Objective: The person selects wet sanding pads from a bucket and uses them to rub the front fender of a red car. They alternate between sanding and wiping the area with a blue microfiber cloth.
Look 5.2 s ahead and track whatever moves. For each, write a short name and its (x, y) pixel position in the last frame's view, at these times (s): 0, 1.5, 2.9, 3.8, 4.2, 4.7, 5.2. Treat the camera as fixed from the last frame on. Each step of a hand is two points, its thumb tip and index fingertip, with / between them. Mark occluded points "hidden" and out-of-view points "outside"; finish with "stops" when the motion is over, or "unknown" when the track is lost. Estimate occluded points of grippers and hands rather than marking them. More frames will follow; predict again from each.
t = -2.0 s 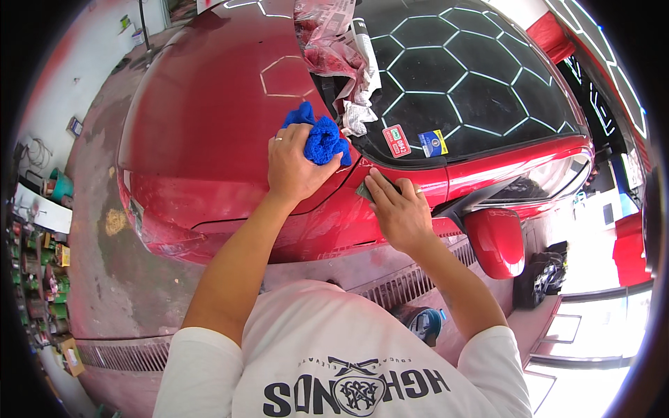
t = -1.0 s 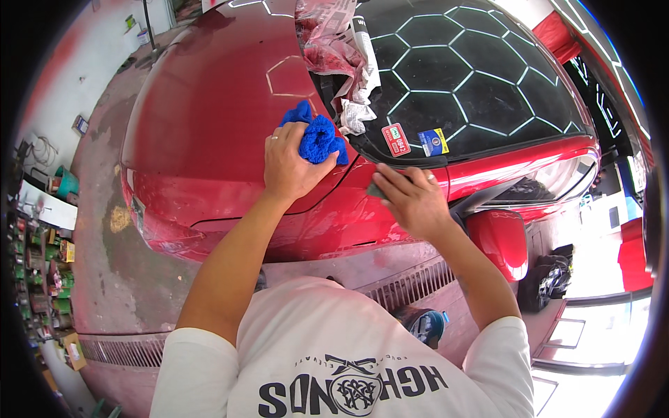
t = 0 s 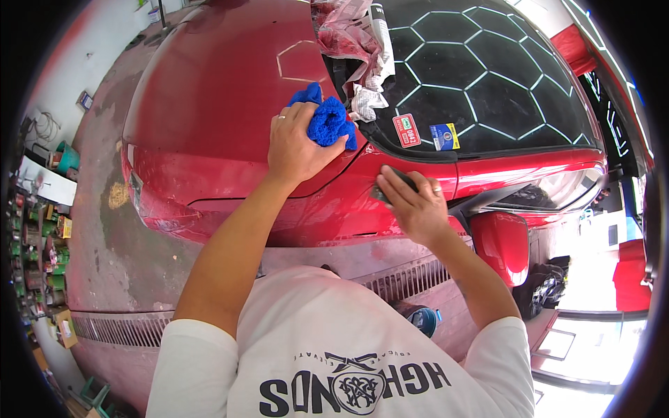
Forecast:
gray sanding pad: (389, 190) (355, 192) (350, 188) (365, 162) (381, 164) (350, 189) (381, 194)
right hand: (388, 204)/(379, 179) (362, 208)/(354, 181) (355, 197)/(353, 169) (363, 182)/(364, 155) (386, 181)/(382, 152) (361, 205)/(352, 178) (378, 211)/(371, 183)

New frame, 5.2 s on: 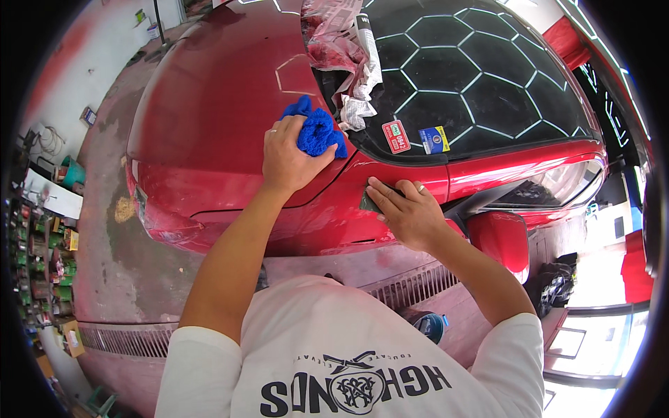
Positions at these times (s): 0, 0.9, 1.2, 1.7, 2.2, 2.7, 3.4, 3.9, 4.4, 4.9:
blue microfiber cloth: (315, 131) (318, 131) (318, 130) (322, 166) (445, 190) (334, 175) (332, 166) (365, 155) (363, 154) (352, 146)
gray sanding pad: (376, 200) (349, 192) (347, 189) (427, 253) (373, 340) (370, 320) (412, 210) (416, 182) (423, 186) (413, 187)
left hand: (332, 146)/(312, 123) (335, 146)/(316, 125) (334, 147)/(315, 125) (326, 196)/(337, 161) (437, 205)/(451, 194) (330, 186)/(349, 162) (333, 180)/(339, 155) (364, 165)/(362, 142) (362, 163)/(361, 140) (356, 162)/(357, 136)
right hand: (374, 217)/(366, 189) (354, 203)/(352, 176) (352, 198)/(350, 172) (436, 252)/(428, 244) (373, 345)/(374, 343) (368, 323)/(372, 324) (393, 220)/(410, 212) (398, 189)/(430, 186) (400, 185)/(432, 188) (394, 191)/(427, 192)

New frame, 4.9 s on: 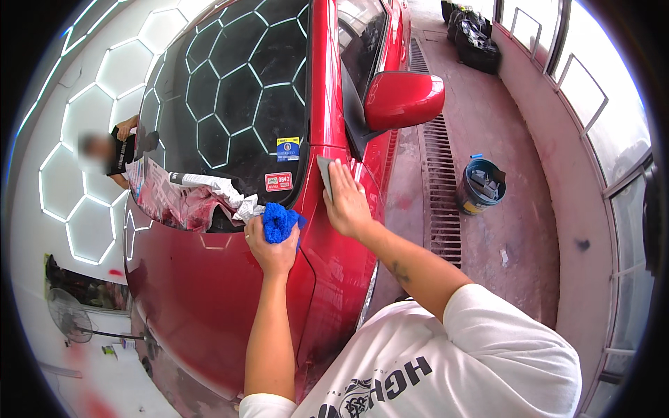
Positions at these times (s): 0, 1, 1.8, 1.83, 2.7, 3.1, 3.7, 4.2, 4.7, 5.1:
blue microfiber cloth: (278, 223) (272, 231) (274, 233) (274, 231) (273, 236) (273, 235) (277, 224) (283, 219) (287, 214) (282, 219)
gray sanding pad: (327, 177) (338, 180) (345, 180) (348, 180) (331, 177) (343, 175) (331, 169) (314, 196) (328, 155) (333, 184)
left hand: (292, 222)/(271, 217) (284, 229)/(266, 220) (285, 229)/(266, 221) (286, 229)/(267, 220) (285, 234)/(264, 223) (286, 233)/(265, 222) (291, 223)/(269, 216) (297, 218)/(274, 215) (298, 215)/(276, 212) (295, 220)/(272, 213)
right hand: (326, 195)/(335, 164) (337, 201)/(341, 169) (352, 194)/(337, 163) (354, 194)/(338, 163) (347, 181)/(321, 166) (355, 177)/(329, 162) (334, 187)/(337, 157) (322, 210)/(324, 175) (322, 183)/(333, 152) (331, 204)/(339, 170)

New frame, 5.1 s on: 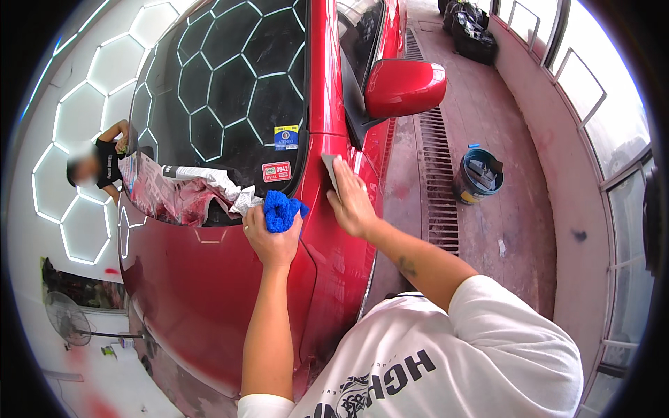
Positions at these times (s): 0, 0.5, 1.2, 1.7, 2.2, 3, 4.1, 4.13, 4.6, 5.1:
blue microfiber cloth: (280, 211) (272, 220) (269, 223) (270, 224) (272, 223) (275, 218) (282, 221) (282, 220) stops
gray sanding pad: (332, 173) (341, 198) (337, 186) (338, 168) (340, 174) (379, 151) (369, 184) (365, 180) (334, 207) (336, 202)
left hand: (293, 212)/(270, 205) (284, 218)/(263, 210) (282, 220)/(261, 211) (282, 220)/(263, 211) (287, 221)/(266, 212) stops
right hand: (330, 195)/(338, 160) (338, 211)/(342, 177) (339, 204)/(340, 167) (339, 194)/(341, 156) (343, 197)/(344, 158) (376, 158)/(376, 144) (371, 179)/(367, 166) (367, 173)/(363, 161) (318, 224)/(333, 197) (321, 218)/(336, 193)

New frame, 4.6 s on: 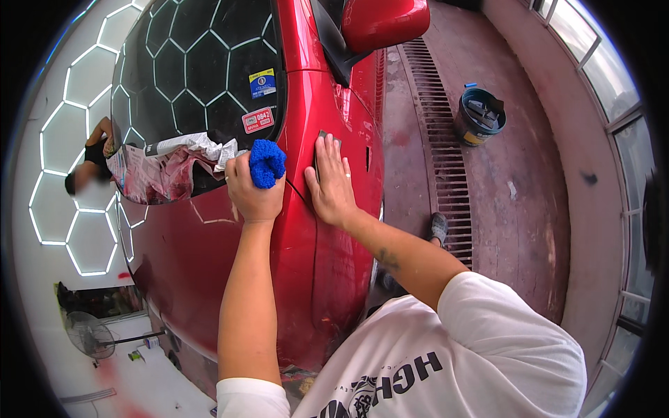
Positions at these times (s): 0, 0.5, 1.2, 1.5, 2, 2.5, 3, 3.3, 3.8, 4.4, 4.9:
gray sanding pad: (324, 149) (326, 144) (326, 128) (326, 136) (321, 159) (315, 183) (318, 186) (309, 176) (315, 175) (320, 108) (309, 143)
right hand: (309, 170)/(322, 140) (311, 163)/(325, 136) (311, 150)/(322, 122) (317, 164)/(317, 135) unknown

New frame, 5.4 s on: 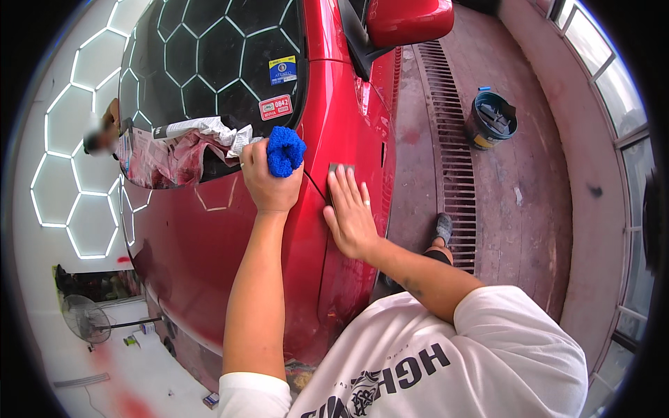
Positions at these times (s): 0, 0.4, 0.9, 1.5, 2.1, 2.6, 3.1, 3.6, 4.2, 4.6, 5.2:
blue microfiber cloth: (284, 153) (281, 153) (281, 153) (284, 147) (286, 146) (287, 147) (289, 144) (288, 146) (286, 153) (296, 162) (327, 91)
gray sanding pad: (341, 179) (349, 173) (347, 199) (347, 185) (332, 174) (338, 175) (348, 105) (336, 127) (333, 161) (429, 129) (467, 198)
left hand: (293, 153)/(273, 142) (293, 154)/(272, 143) (291, 154)/(270, 144) (295, 151)/(273, 139) (298, 150)/(275, 139) (297, 151)/(275, 139) (300, 149)/(276, 139) (301, 150)/(277, 138) (298, 154)/(277, 142) (322, 170)/(292, 137) (328, 97)/(329, 81)
right hand: (328, 205)/(335, 170) (338, 194)/(347, 164) (336, 214)/(343, 182) (341, 227)/(337, 194) (335, 218)/(324, 184) (333, 208)/(327, 174) (334, 130)/(345, 104) (321, 157)/(334, 125) (321, 172)/(331, 138) (435, 124)/(425, 122) (466, 199)/(476, 198)

